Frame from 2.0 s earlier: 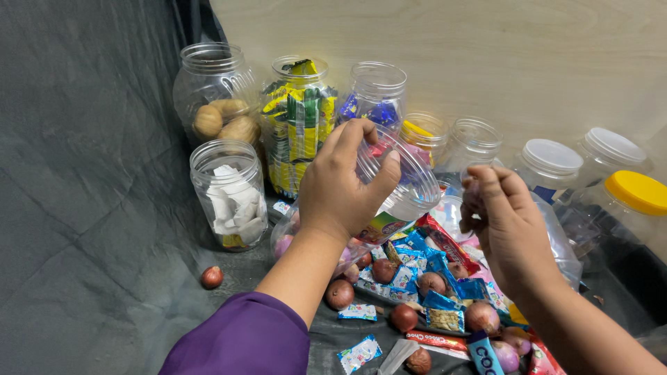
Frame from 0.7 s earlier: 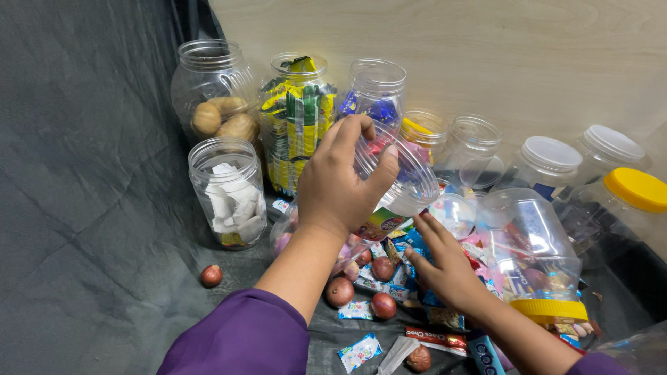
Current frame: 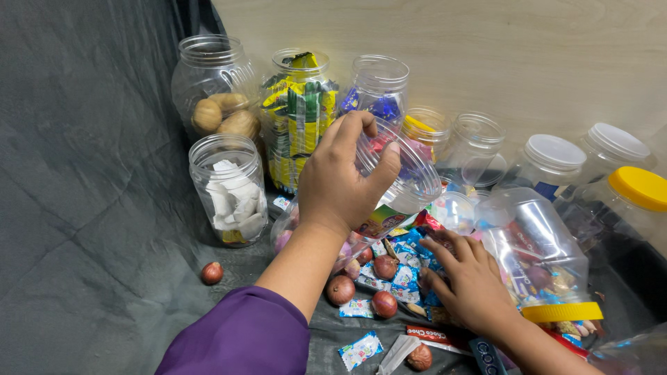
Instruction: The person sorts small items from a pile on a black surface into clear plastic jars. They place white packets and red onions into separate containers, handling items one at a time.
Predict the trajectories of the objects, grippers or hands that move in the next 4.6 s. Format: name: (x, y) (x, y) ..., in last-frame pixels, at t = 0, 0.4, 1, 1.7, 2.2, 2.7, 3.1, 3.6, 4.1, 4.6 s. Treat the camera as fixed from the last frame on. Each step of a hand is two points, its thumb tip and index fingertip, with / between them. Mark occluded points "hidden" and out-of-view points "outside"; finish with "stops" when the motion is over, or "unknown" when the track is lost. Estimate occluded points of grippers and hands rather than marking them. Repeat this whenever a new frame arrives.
red onion: hidden (433, 284) (467, 219) (429, 167) hidden hidden hidden hidden hidden hidden
red onion: (385, 303) (385, 303) (385, 303) (385, 303) (385, 303) (385, 306) (417, 266) hidden hidden hidden
red onion: (385, 267) (385, 267) (385, 267) (385, 267) (385, 267) (385, 267) (409, 248) (403, 254) stops
right hand: (425, 275)/(424, 239) (426, 301)/(427, 267) (455, 223)/(456, 209) (428, 180)/(426, 141) (451, 222)/(453, 188) (380, 327)/(368, 294) (411, 278)/(413, 245) (462, 173)/(456, 150) (432, 188)/(419, 160) (415, 241)/(423, 208)

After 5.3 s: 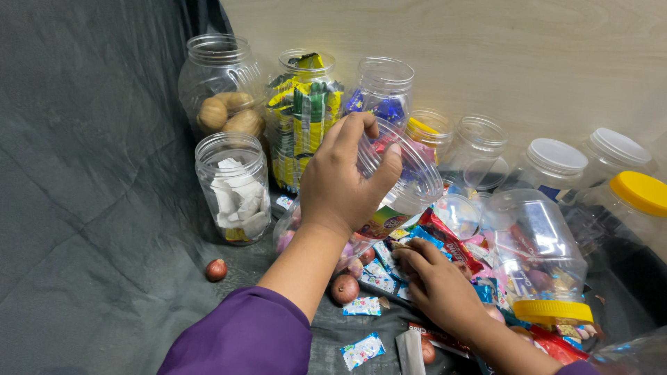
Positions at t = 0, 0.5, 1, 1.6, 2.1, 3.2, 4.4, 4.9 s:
red onion: (404, 260) (441, 212) (454, 176) hidden hidden hidden hidden hidden
left hand: (396, 150)/(373, 129) (400, 151)/(378, 133) (403, 152)/(379, 135) (400, 153)/(376, 133) (394, 151)/(371, 129) (382, 147)/(359, 128) stops
right hand: (408, 282)/(393, 248) (454, 209)/(438, 199) (436, 183)/(441, 152) (443, 180)/(447, 141) (423, 255)/(435, 214) (390, 241)/(394, 206) (393, 260)/(385, 226) (391, 238)/(399, 213)

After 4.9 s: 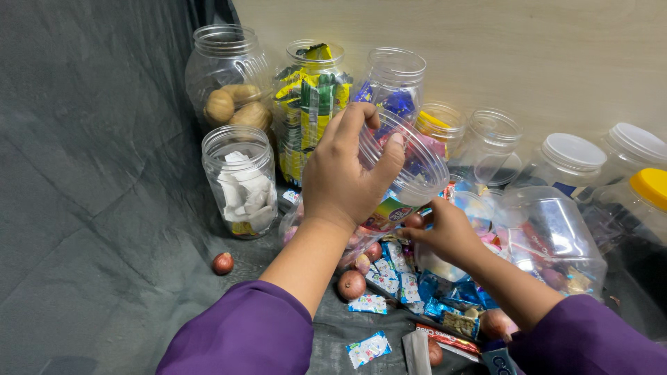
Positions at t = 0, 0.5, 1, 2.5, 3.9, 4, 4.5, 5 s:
small purple-red onion: (414, 221) (458, 125) hidden hidden hidden hidden hidden hidden
small red onion: (372, 251) (372, 251) (372, 251) (372, 251) (372, 251) (372, 251) (373, 254) (396, 240)
right hand: (406, 236)/(414, 210) (459, 133)/(459, 109) (425, 155)/(422, 126) (410, 208)/(404, 184) (460, 163)/(459, 144) (439, 192)/(438, 176) (378, 263)/(373, 246) (396, 254)/(406, 231)

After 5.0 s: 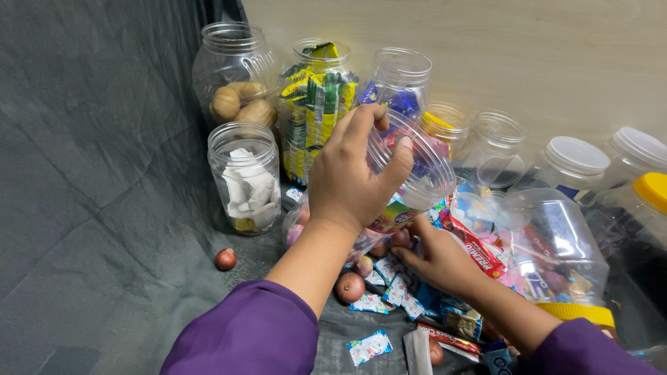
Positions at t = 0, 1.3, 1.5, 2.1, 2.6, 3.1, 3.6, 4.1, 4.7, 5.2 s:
small pale purple onion: (363, 266) (363, 266) (363, 266) (363, 266) (376, 277) (410, 245) (492, 140) (443, 165) hidden hidden
round translucent lid: (444, 254) (444, 254) (444, 254) (444, 254) (438, 236) (451, 222) (433, 236) stops
left hand: (407, 143)/(383, 122) (418, 147)/(396, 128) (410, 141)/(387, 121) (408, 138)/(383, 120) (406, 140)/(383, 120) (414, 140)/(388, 121) (415, 144)/(391, 123) (412, 143)/(389, 124) (410, 140)/(384, 121) (403, 139)/(378, 121)
right hand: (398, 254)/(407, 232) (456, 178)/(438, 153) (458, 198)/(452, 174) (370, 295)/(379, 249) (370, 296)/(369, 258) (408, 257)/(412, 231) (476, 156)/(484, 119) (440, 169)/(430, 143) (392, 260)/(390, 236) (355, 318)/(343, 283)

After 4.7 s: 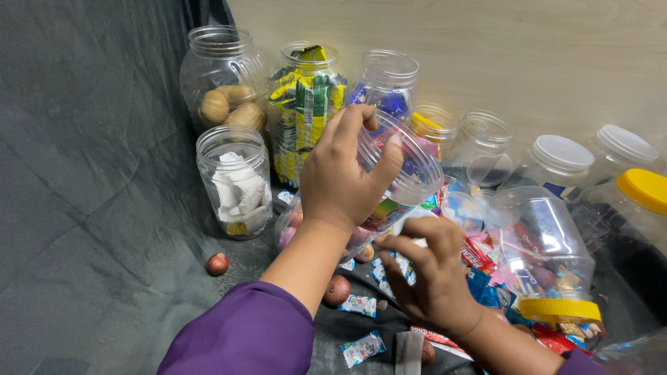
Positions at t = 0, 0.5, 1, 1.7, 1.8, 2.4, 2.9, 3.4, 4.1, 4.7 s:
round red onion: (336, 290) (341, 284) (393, 242) (439, 153) (435, 153) hidden hidden hidden hidden hidden
brownish red onion: (427, 353) (427, 353) (427, 353) (427, 353) (427, 353) (427, 353) hidden hidden (446, 269) hidden
round translucent lid: (417, 226) (417, 226) (437, 229) (426, 233) stops
grey-white packet: (409, 353) (409, 353) (409, 353) (409, 353) (409, 353) (409, 353) (409, 353) (423, 276) (420, 270) (448, 242)
left hand: (398, 139)/(373, 121) (391, 138)/(367, 121) (390, 139)/(366, 121) (380, 135)/(357, 116) (379, 135)/(356, 117) (392, 140)/(370, 122) stops
right hand: (383, 257)/(380, 234) (347, 316)/(335, 282) (383, 251)/(387, 237) (425, 161)/(422, 133) (426, 162)/(423, 131) (428, 207)/(438, 157) (387, 369)/(374, 316) (406, 282)/(412, 258) (415, 286)/(422, 249) (445, 225)/(444, 222)

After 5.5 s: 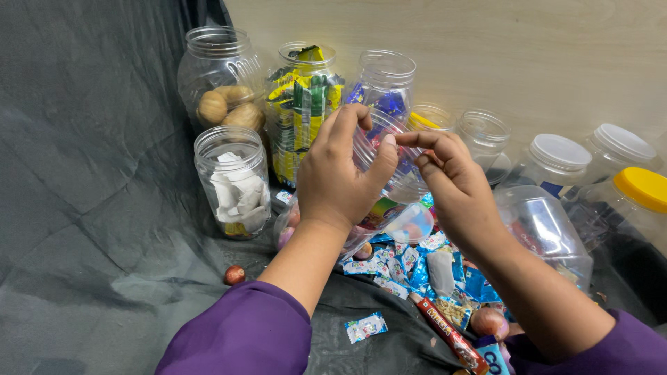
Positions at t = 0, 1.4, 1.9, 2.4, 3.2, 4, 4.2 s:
clear plastic jar with colorful label: (356, 189) (354, 188) (348, 187) (345, 189) (339, 188) (320, 203) (320, 205)
small pale onion: (363, 250) (363, 250) (366, 264) (425, 168) hidden hidden hidden
left hand: (391, 139)/(367, 121) (369, 134)/(346, 118) (359, 134)/(336, 117) (354, 134)/(330, 114) (349, 138)/(328, 122) (307, 191)/(274, 152) (284, 253)/(252, 234)
right hand: (419, 156)/(403, 143) (376, 281)/(370, 238) (366, 281)/(359, 257) (429, 163)/(421, 160) (369, 191)/(363, 156) (345, 208)/(344, 173) (345, 228)/(356, 173)

